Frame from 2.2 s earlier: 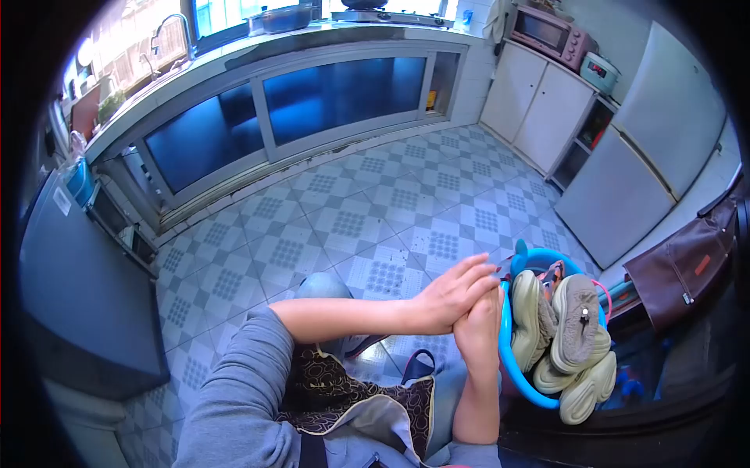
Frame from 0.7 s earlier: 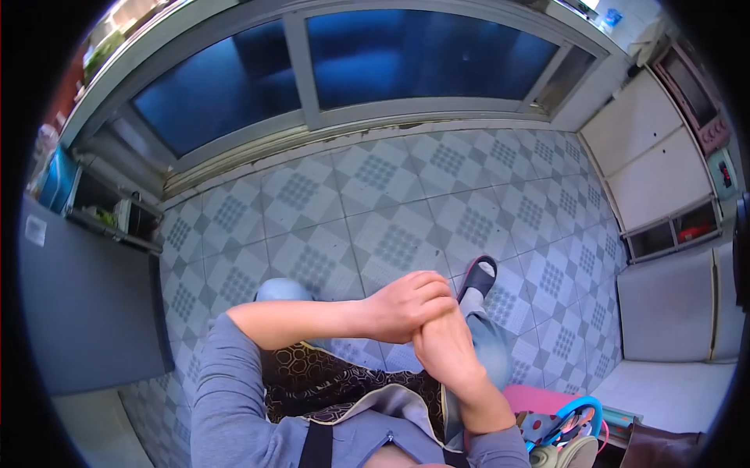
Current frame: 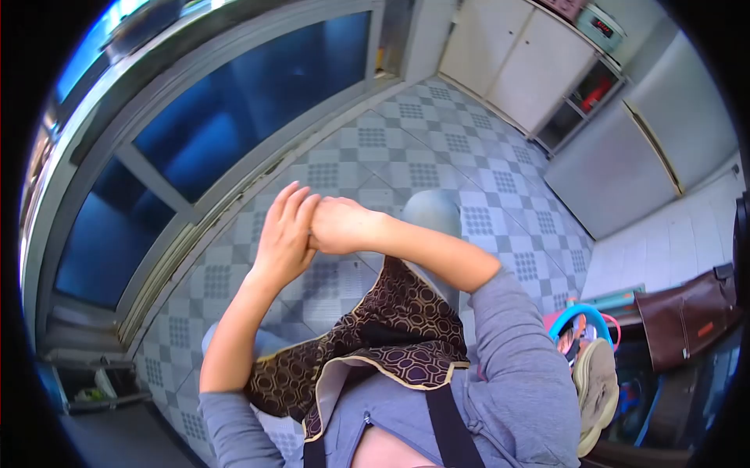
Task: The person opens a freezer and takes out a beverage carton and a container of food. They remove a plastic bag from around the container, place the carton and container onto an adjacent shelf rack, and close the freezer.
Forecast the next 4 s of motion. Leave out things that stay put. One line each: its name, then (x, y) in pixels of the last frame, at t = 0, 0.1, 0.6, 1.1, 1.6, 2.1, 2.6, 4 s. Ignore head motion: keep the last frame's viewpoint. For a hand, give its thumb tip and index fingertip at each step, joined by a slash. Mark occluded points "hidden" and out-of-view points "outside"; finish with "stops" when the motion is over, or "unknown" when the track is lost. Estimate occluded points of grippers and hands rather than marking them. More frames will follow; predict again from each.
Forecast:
grey freezer door: (609, 173) (609, 173) (609, 173) (609, 173) (609, 173) (609, 173) (616, 170) (642, 256)
left hand: (309, 236)/(317, 198) (306, 248)/(313, 206) (332, 206)/(344, 172) (343, 155)/(343, 130) (374, 164)/(370, 149) (517, 104)/(520, 96) (568, 144)/(571, 142) (606, 202)/(607, 198)
right hand: (312, 238)/(313, 232) (313, 246)/(316, 240) (343, 214)/(343, 211) (357, 164)/(349, 157) (418, 107)/(406, 90) (607, 124)/(615, 116) (626, 126)/(634, 121) (679, 264)/(680, 273)

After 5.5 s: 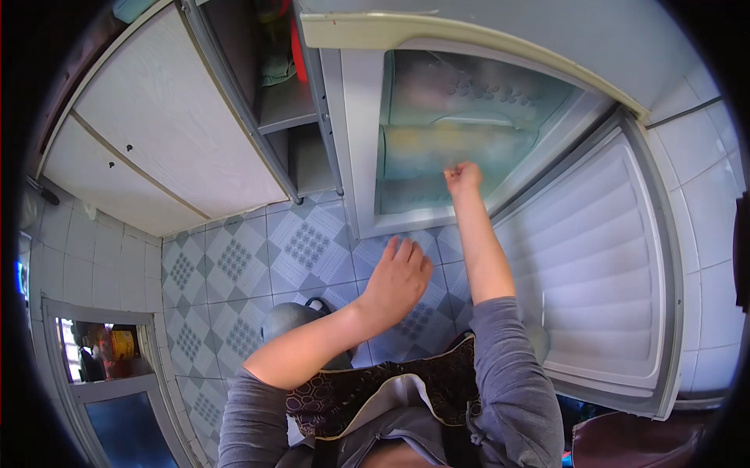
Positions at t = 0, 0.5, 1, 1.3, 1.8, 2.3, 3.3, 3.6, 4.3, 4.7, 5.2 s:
large translucent freezer drawer: (455, 152) (469, 189) (470, 196) (473, 201) (476, 193) (451, 152) stops
small translucent freezer drawer: (428, 194) (428, 194) (428, 194) (428, 194) (428, 194) (428, 194) (439, 209) (440, 215) (443, 220) stops
plastic bag of white food: hidden (511, 191) (508, 188) (519, 169) (569, 141) (536, 258) (524, 247) (515, 223) (459, 200) (441, 203) (454, 190)
left hand: (415, 278)/(420, 260) (424, 222)/(442, 191) (429, 235)/(460, 212) (446, 249)/(478, 231) (441, 248)/(470, 234) (426, 183)/(448, 165) (426, 236)/(426, 237) (425, 246)/(425, 242) stops
right hand: (461, 161)/(462, 161) (534, 210)/(551, 207) (517, 193)/(527, 178) (536, 154)/(537, 146) (596, 120)/(596, 117) (565, 247)/(565, 246) (551, 243)/(551, 242) (546, 221)/(547, 219) (495, 201)/(493, 194) (449, 213)/(451, 201) (516, 170)/(513, 171)

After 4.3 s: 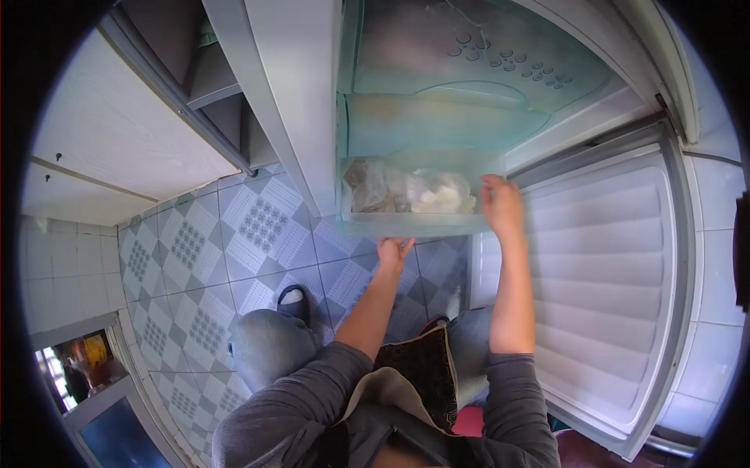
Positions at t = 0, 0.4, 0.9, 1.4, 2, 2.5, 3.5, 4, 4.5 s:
small translucent freezer drawer: (420, 197) (422, 198) (426, 198) (416, 201) (423, 199) (415, 272) (372, 304) stops
plastic bag of white food: (443, 193) (419, 190) (441, 189) (463, 185) (414, 292) stops
small bag of pinkish food: (403, 185) (403, 185) (403, 185) (403, 185) (403, 185) (376, 227) (345, 276) (364, 279) (376, 281)
left hand: (399, 235)/(395, 225) (399, 235)/(395, 225) (397, 234)/(396, 227) (473, 230)/(468, 216) (420, 236)/(415, 227) (405, 285)/(402, 274) (377, 339)/(371, 332) stops
right hand: (486, 190)/(484, 181) (427, 197)/(431, 182) (519, 162)/(515, 160) (472, 196)/(477, 185) (447, 245)/(449, 227) (444, 290)/(447, 276) (357, 288)/(357, 272) (378, 273)/(376, 267) (387, 257)/(384, 270)

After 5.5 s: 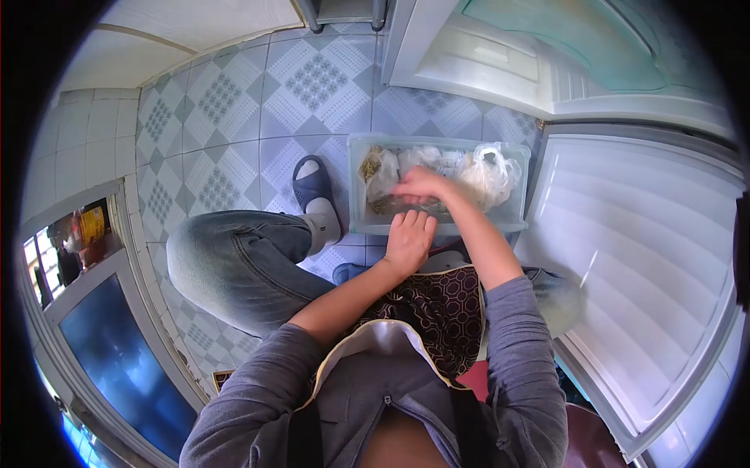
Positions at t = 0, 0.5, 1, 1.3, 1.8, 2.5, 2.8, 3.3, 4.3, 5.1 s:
small translucent freezer drawer: (437, 187) (437, 186) (439, 186) (449, 176) (535, 123) (542, 120) (531, 120) (519, 70) stops
left hand: (426, 237)/(428, 229) (428, 238)/(429, 228) (431, 235)/(431, 222) (439, 224)/(437, 209) (538, 174)/(535, 149) (534, 141)/(532, 115) (538, 131)/(534, 103) (534, 81)/(539, 70) unknown
right hand: (397, 191)/(404, 196) (388, 160)/(385, 165) (455, 240)/(450, 226) (458, 220)/(456, 206) (554, 170)/(557, 155) (550, 154)/(554, 126) (551, 138)/(552, 110) (542, 77)/(553, 67) (555, 57)/(565, 58) unknown

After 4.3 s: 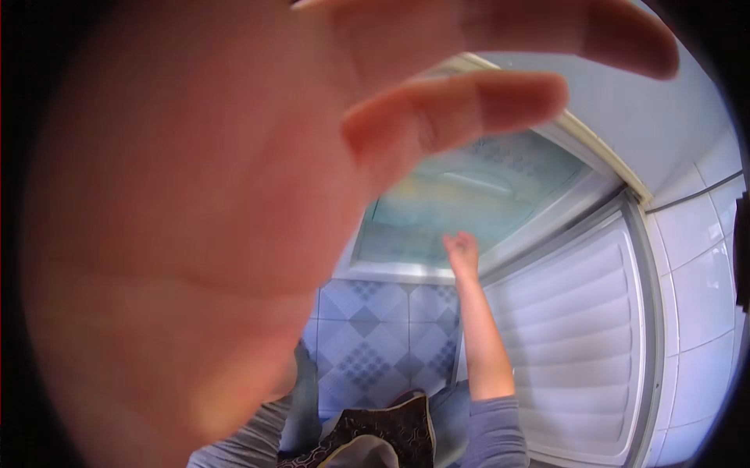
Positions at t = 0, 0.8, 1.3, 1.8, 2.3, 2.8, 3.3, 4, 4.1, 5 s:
large translucent freezer drawer: (451, 205) hidden hidden hidden (450, 273) stops
orange and white food packet: hidden (415, 190) (415, 190) (415, 190) (427, 206) (446, 195) (442, 196) (445, 197) (449, 199) (451, 283)
orange and white food packet: hidden (511, 222) (511, 222) (511, 222) (501, 236) (517, 208) (511, 213) (516, 225) stops
bagged tray of egg tart shells: hidden hidden hidden (430, 246) (430, 246) (430, 246) (430, 246) (430, 246) (426, 243) (419, 200)

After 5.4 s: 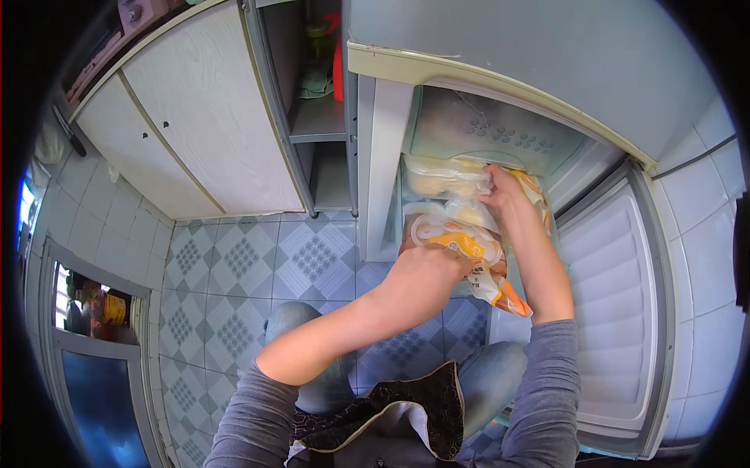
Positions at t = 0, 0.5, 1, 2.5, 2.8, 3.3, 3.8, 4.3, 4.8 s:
orange and white food packet: (463, 253) (461, 254) (472, 255) (463, 188) stops
bagged tray of egg tart shells: (446, 180) (516, 205) (545, 222) (506, 237) (453, 225) (456, 246) (463, 251) stops
right hand: (481, 168)/(480, 169) (558, 208)/(550, 206) (572, 256)/(565, 248) (552, 259)/(547, 261) (510, 245)/(506, 244) (478, 205)/(467, 194) (452, 198)/(448, 199) (458, 201)/(451, 168) (493, 220)/(471, 207)

